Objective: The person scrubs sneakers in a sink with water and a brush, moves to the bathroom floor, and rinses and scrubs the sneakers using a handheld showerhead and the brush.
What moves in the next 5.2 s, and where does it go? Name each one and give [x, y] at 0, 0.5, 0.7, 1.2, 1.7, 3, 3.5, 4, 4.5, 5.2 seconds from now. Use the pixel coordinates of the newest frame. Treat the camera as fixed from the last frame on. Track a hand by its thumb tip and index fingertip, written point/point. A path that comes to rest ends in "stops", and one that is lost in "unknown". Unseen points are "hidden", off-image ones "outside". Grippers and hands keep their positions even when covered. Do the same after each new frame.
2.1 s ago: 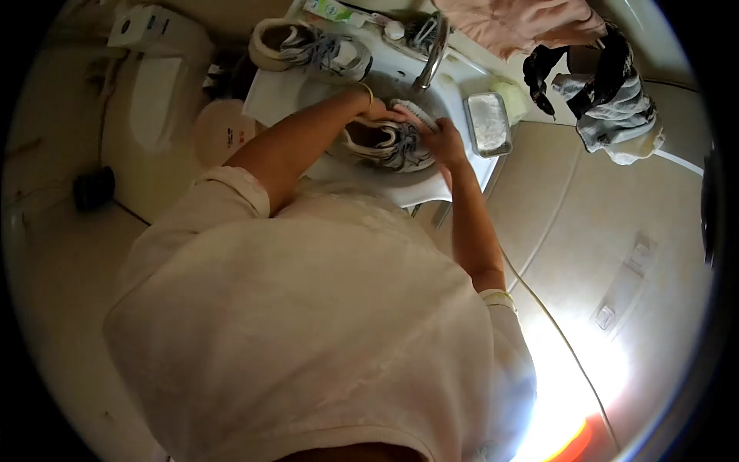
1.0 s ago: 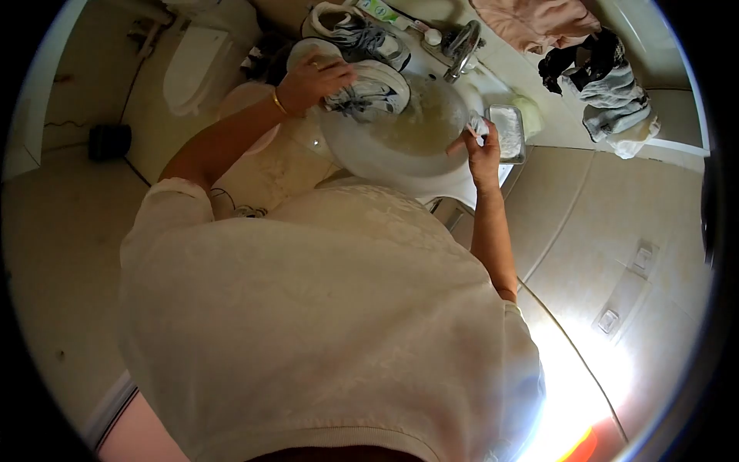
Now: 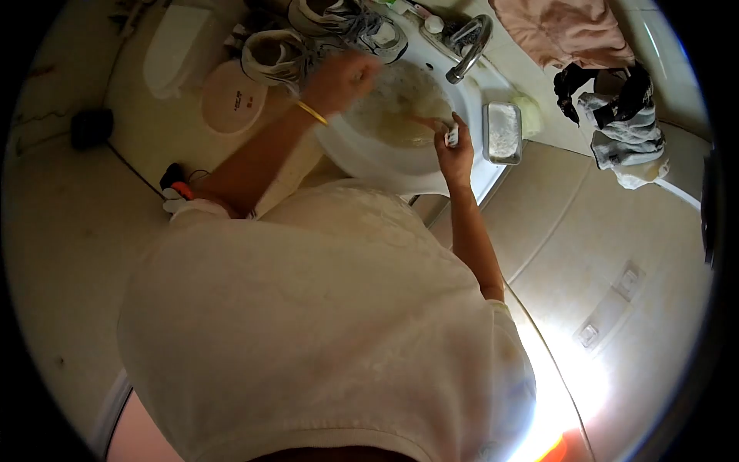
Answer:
pink-handled scrub brush: [445, 132] [427, 130] [432, 129] [423, 101] [419, 93] [422, 83] [419, 86] [422, 89] [421, 84] [421, 91]
left hand: [371, 78]/[379, 64] [408, 126]/[409, 122] [410, 119]/[405, 113] [391, 117]/[388, 115] [395, 117]/[391, 114] [394, 128]/[390, 126] [393, 125]/[387, 123] [395, 121]/[390, 121] [391, 120]/[386, 119] [388, 125]/[387, 122]
right hand: [441, 134]/[453, 123] [421, 141]/[427, 126] [436, 144]/[442, 122] [430, 112]/[431, 91] [429, 98]/[432, 91] [431, 92]/[435, 85] [423, 91]/[428, 87] [424, 92]/[427, 89] [429, 93]/[434, 90] [425, 97]/[429, 93]

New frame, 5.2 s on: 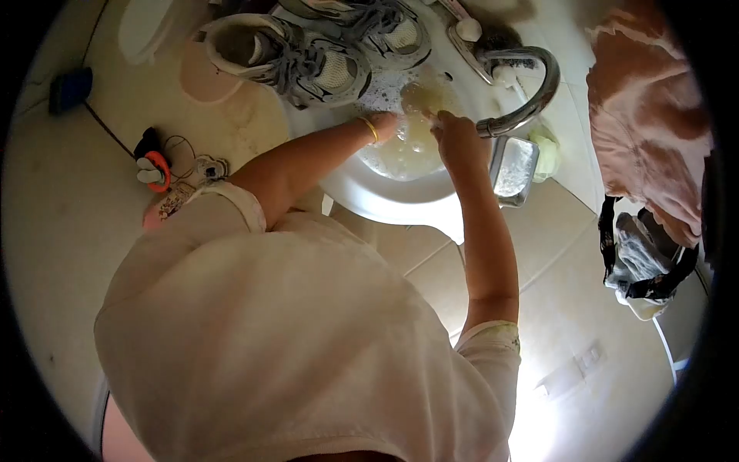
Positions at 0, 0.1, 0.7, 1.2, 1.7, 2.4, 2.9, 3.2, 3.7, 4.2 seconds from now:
pink-handled scrub brush: [434, 119] [437, 117] [447, 145] [437, 145] [437, 124] [436, 109] [431, 113] [430, 111] [454, 128] [455, 120]
left hand: [385, 135]/[384, 130] [382, 134]/[380, 128] [399, 114]/[403, 105] [409, 112]/[410, 100] [395, 123]/[412, 111] [384, 133]/[382, 128] [393, 133]/[394, 126] [402, 115]/[397, 108] [415, 110]/[425, 111] [407, 111]/[411, 105]
right hand: [439, 128]/[444, 122] [438, 128]/[444, 123] [447, 159]/[459, 144] [437, 159]/[450, 144] [440, 136]/[450, 130] [446, 126]/[455, 124] [433, 127]/[443, 123] [433, 121]/[440, 119] [465, 116]/[445, 106] [434, 96]/[424, 104]

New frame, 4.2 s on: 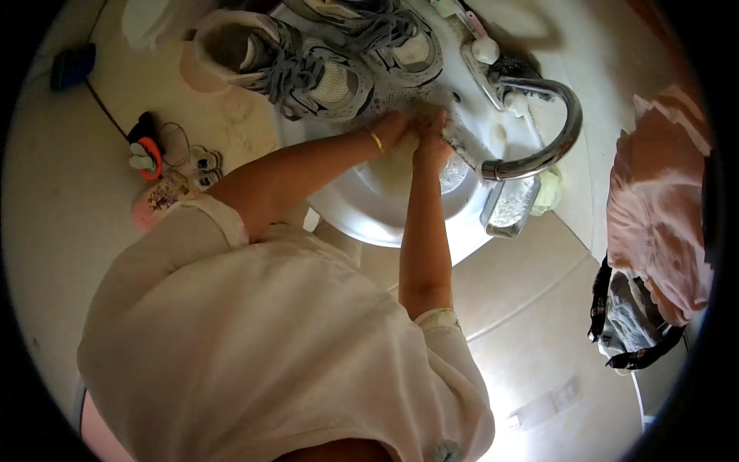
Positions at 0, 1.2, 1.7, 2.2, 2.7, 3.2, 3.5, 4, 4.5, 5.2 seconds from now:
grey and white sneaker: [375, 33] [375, 33] [375, 33] [375, 33] [375, 33] [375, 33] [384, 44] [378, 32] [355, 3] [350, 7]
pink-handled scrub brush: [457, 144] [463, 130] [471, 128] [456, 156] [443, 143] [448, 183] [464, 174] [512, 139] [511, 150] [507, 159]
left hand: [408, 130]/[413, 122] [400, 130]/[413, 113] [407, 126]/[422, 109] [415, 119]/[425, 107] [407, 128]/[415, 113] [440, 169]/[448, 153] outside [396, 8]/outside outside [256, 29]/outside
right hand: [438, 116]/[427, 123] [418, 113]/[437, 111] [420, 116]/[434, 98] [430, 127]/[432, 121] [424, 157]/[433, 144] [428, 215]/[429, 209] [446, 226]/[465, 210] [488, 194]/[518, 169] [482, 216]/[511, 194] [467, 244]/[508, 249]

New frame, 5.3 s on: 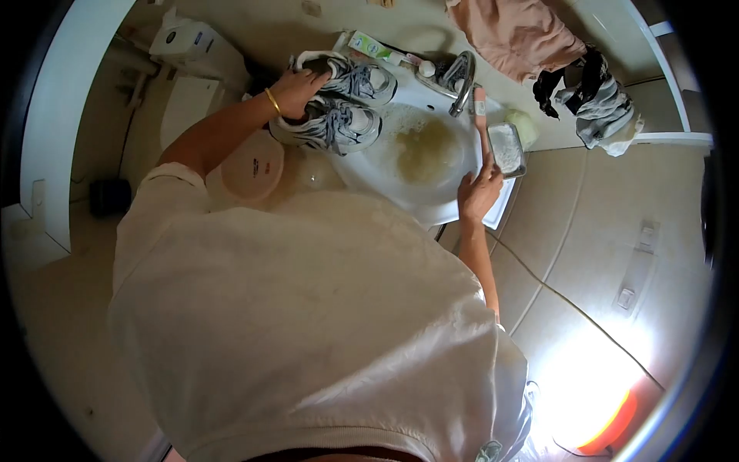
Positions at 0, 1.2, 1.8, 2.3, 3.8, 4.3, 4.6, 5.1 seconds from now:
grey and white sneaker: [328, 124] [253, 254] [241, 305] [244, 306] [150, 259] [116, 220] [105, 194] [104, 166]
grey and white sneaker: [349, 77] [220, 236] [211, 308] [217, 309] [135, 261] [106, 220] [96, 194] [96, 165]
pink-handled scrub brush: [483, 125] [483, 125] [494, 112] [467, 107] [133, 101] [154, 76] [138, 38] outside
left hand: [306, 105]/[327, 75] [223, 264]/[223, 263] [224, 324]/[225, 324] [229, 325]/[227, 324] [143, 274]/[143, 275] [111, 231]/[111, 232] [99, 205]/[100, 206] [99, 177]/[99, 178]
right hand: [473, 174]/[493, 155] [408, 209]/[407, 196] [421, 169]/[429, 141] [344, 176]/[346, 156] [109, 147]/[111, 146] [117, 118]/[121, 115] [103, 76]/[107, 75] [78, 33]/[80, 30]

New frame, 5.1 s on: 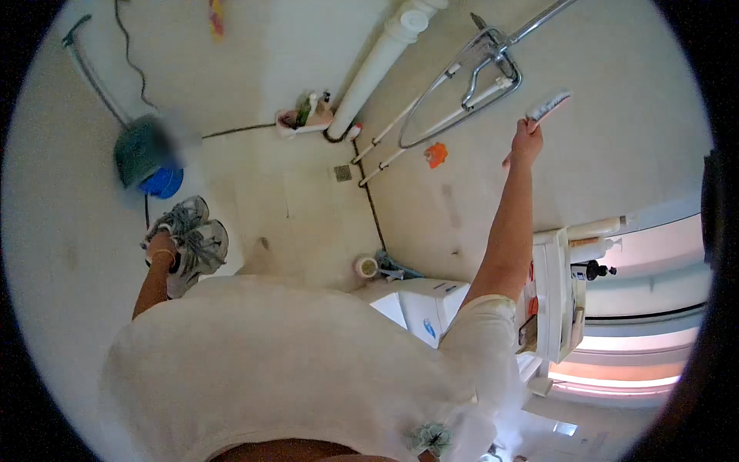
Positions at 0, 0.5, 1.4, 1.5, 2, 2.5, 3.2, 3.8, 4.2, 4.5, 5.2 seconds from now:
grey and white sneaker: [197, 254] [218, 188] [256, 158] [255, 160] [287, 143] [289, 150] [280, 170] [289, 157] stops
grey and white sneaker: [180, 221] [207, 151] [250, 123] [251, 124] [290, 114] [289, 127] [279, 153] [279, 145] stops
pink-handled scrub brush: [539, 117] [536, 62] [543, 72] [550, 88] [494, 158] [390, 173] [337, 175] [311, 153] [412, 110] [466, 54] hidden
chrome handheld showerhead: [485, 32] [485, 32] [510, 43] [519, 55] [493, 96] [385, 119] [331, 140] [301, 135] [289, 145] [287, 148] [288, 153]
left hand: [167, 244]/[165, 240] [193, 172]/[190, 173] [233, 138]/[230, 138] [233, 138]/[229, 137] [276, 118]/[273, 118] [280, 135]/[278, 133] [273, 162]/[272, 161] [308, 148]/[309, 149] [293, 156]/[289, 158] [290, 158]/[285, 160] [291, 164]/[288, 167]
right hand: [521, 123]/[523, 122] [521, 60]/[525, 63] [530, 74]/[530, 79] [534, 88]/[533, 91] [476, 136]/[476, 138] [373, 154]/[375, 159] [322, 165]/[325, 166] [302, 155]/[302, 157] [385, 108]/[386, 112] [434, 56]/[443, 58] [495, 35]/[505, 33]

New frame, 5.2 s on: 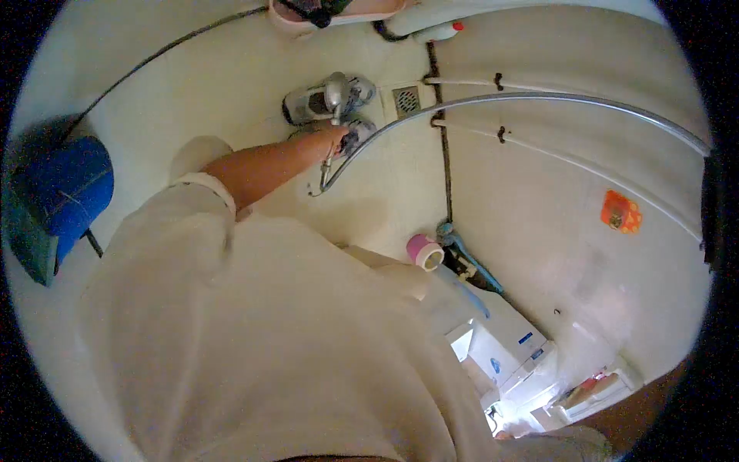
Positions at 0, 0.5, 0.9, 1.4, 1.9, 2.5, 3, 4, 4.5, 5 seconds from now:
grey and white sneaker: [322, 100] [322, 100] [322, 100] [322, 100] [322, 100] [339, 100] [335, 95] [368, 121] [381, 130] [379, 165]
pink-handled scrub brush: hidden hidden hidden [625, 229] [375, 165] [401, 170] [407, 170] [447, 199] [445, 193] [382, 171]
chrome handheld showerhead: [336, 99] [343, 108] [343, 106] [335, 88] [356, 109] [393, 130] [407, 126] [445, 147] [444, 148] [390, 129]
left hand: [345, 127]/[339, 135] [352, 140]/[344, 145] [353, 134]/[344, 139] [346, 116]/[339, 122] [369, 135]/[356, 151] [342, 88]/[336, 92] [332, 90]/[333, 86] [362, 111]/[365, 114] [387, 120]/[383, 118] [392, 159]/[392, 160]

